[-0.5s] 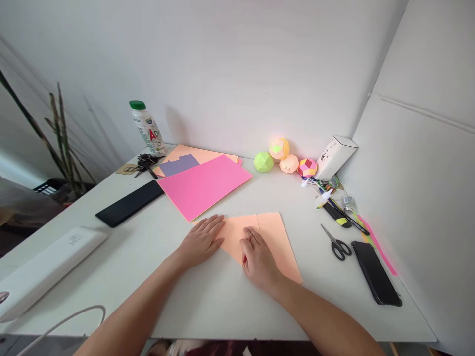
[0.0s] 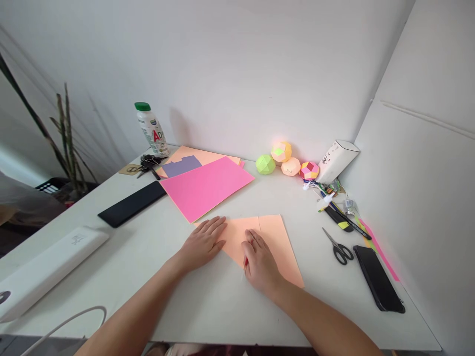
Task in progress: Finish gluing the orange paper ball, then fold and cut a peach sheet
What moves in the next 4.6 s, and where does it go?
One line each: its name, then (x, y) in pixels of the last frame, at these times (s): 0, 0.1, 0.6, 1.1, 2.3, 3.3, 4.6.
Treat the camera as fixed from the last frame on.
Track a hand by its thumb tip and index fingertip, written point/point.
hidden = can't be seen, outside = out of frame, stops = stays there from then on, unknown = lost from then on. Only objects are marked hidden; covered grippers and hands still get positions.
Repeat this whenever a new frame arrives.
red pen refill: (246, 261) (245, 260) (268, 267) (270, 266) (270, 263) (275, 285) (297, 302)
left hand: (223, 239)/(227, 224) (224, 239)/(227, 224) (232, 244)/(227, 226) (253, 246)/(256, 230) (245, 252)/(233, 223) (263, 271)/(260, 248) (272, 288)/(259, 244)
right hand: (250, 256)/(241, 254) (250, 257)/(241, 254) (258, 265)/(250, 253) (260, 270)/(254, 254) (260, 262)/(253, 252) (263, 295)/(258, 258) (285, 298)/(284, 299)

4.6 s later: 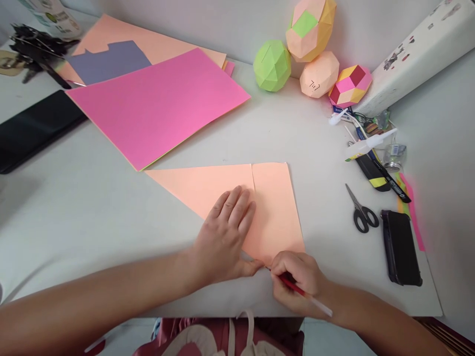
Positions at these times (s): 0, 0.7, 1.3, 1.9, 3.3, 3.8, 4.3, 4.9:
peach paper sheet: (249, 206) (249, 206) (249, 206) (246, 204) (246, 206) (247, 207) (253, 219) (253, 219)
red pen refill: (298, 290) (298, 291) (310, 263) (305, 257) (295, 267) (296, 269) (365, 236) (353, 227)
left hand: (266, 261)/(254, 205) (266, 261)/(255, 206) (265, 261)/(255, 206) (262, 247)/(271, 243) (254, 276)/(265, 283) (258, 277)/(269, 283) (223, 197)/(225, 207) (222, 198)/(231, 180)
right hand: (281, 276)/(281, 285) (282, 276)/(281, 286) (282, 261)/(288, 265) (279, 254)/(268, 252) (261, 286)/(259, 274) (259, 287)/(259, 276) (339, 207)/(318, 210) (332, 199)/(319, 202)

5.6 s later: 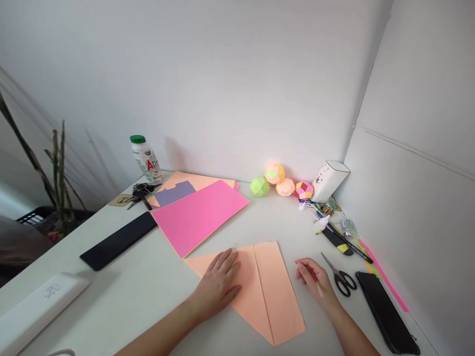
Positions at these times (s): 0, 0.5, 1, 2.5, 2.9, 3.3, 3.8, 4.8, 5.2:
peach paper sheet: (256, 286) (256, 286) (256, 286) (256, 286) (256, 286) (252, 295) (256, 289) (273, 308) (276, 306)
red pen refill: (315, 280) (314, 283) (313, 281) hidden (319, 270) stops
left hand: (235, 282)/(241, 266) (236, 285)/(234, 258) (236, 285)/(235, 258) (241, 288)/(235, 257) (240, 288)/(235, 257) (230, 270)/(227, 250) (234, 272)/(233, 247) (230, 269)/(237, 263) (225, 272)/(229, 278)
right hand: (298, 263)/(295, 268) (298, 267)/(294, 272) (297, 268)/(294, 273) (297, 270)/(292, 269) (284, 279)/(286, 265) (282, 280)/(286, 275) (285, 274)/(287, 277) (304, 288)/(291, 275) (304, 283)/(292, 273)

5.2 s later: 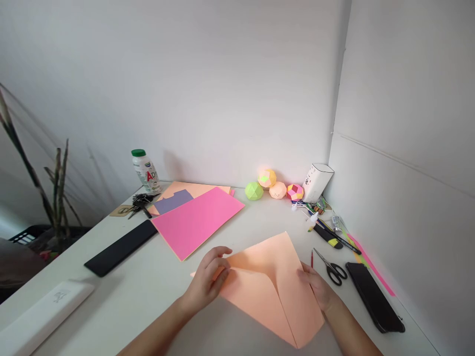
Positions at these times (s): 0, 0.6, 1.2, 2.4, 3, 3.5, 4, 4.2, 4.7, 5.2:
peach paper sheet: (269, 287) (282, 269) (288, 264) (255, 301) (254, 301) (252, 304) (251, 281) (254, 268) (253, 261) (252, 259)
left hand: (223, 266)/(227, 271) (216, 270)/(229, 276) (235, 264)/(229, 252) (238, 262)/(244, 262) (240, 261)/(237, 243) (239, 262)/(237, 247) (226, 246)/(233, 246) (221, 259)/(226, 248) (223, 274)/(229, 257) (218, 271)/(228, 259)
right hand: (295, 271)/(285, 264) (324, 252)/(313, 248) (332, 252)/(321, 245) (245, 256)/(242, 244) (286, 329)/(278, 293) outside/(274, 352) (279, 306)/(291, 318) (273, 280)/(284, 281) (274, 266)/(271, 266) (244, 266)/(237, 262)

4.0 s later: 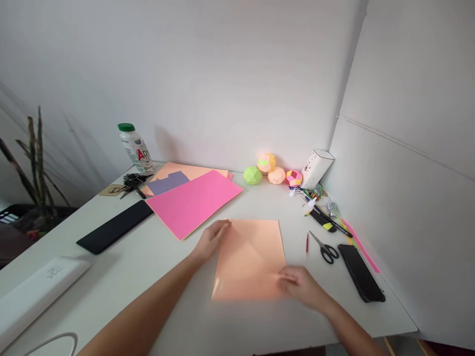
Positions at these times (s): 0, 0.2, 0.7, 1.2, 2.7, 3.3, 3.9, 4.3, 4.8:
peach paper sheet: (251, 259) (253, 248) (252, 242) (252, 240) (245, 240) stops
left hand: (226, 226)/(232, 227) (222, 239)/(226, 228) (223, 253)/(228, 237) (218, 250)/(227, 239) (255, 309)/(249, 273) (253, 309)/(249, 275) (254, 309)/(249, 274) (254, 310)/(248, 274) (252, 303)/(248, 274)
right hand: (276, 281)/(287, 291) (271, 258)/(281, 260) (272, 247)/(269, 246) (244, 245)/(236, 243) (234, 240)/(219, 237) (225, 243)/(218, 242) (228, 241)/(217, 240) (232, 240)/(215, 237) (231, 241)/(214, 233)

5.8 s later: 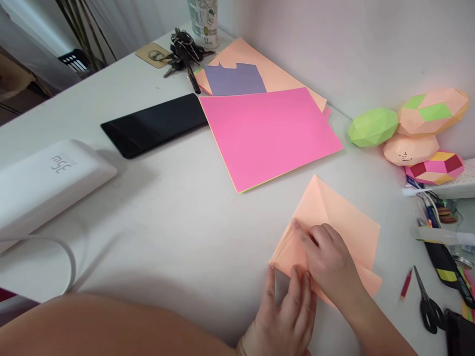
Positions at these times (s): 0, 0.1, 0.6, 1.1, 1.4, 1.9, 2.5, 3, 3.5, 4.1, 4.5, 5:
peach paper sheet: (329, 245) (328, 246) (329, 245) (333, 251) (330, 252) (326, 272) (328, 269) (326, 272) (326, 274) stops
left hand: (315, 334)/(314, 289) (314, 336)/(315, 289) (310, 347)/(310, 290) (285, 260)/(284, 271) (299, 265)/(287, 264) (318, 302)/(299, 285) (331, 316)/(356, 316) (329, 315)/(368, 317) (327, 319)/(364, 317) (330, 334)/(363, 317) unknown
right hand: (317, 239)/(292, 218) (315, 240)/(291, 218) (315, 239)/(293, 222) (320, 245)/(308, 227) (386, 316)/(386, 293) (374, 340)/(368, 319) (365, 331)/(356, 313) (362, 332)/(352, 314) (365, 333)/(354, 314) (361, 343)/(373, 342) (360, 345)/(361, 355) (359, 345)/(364, 343)

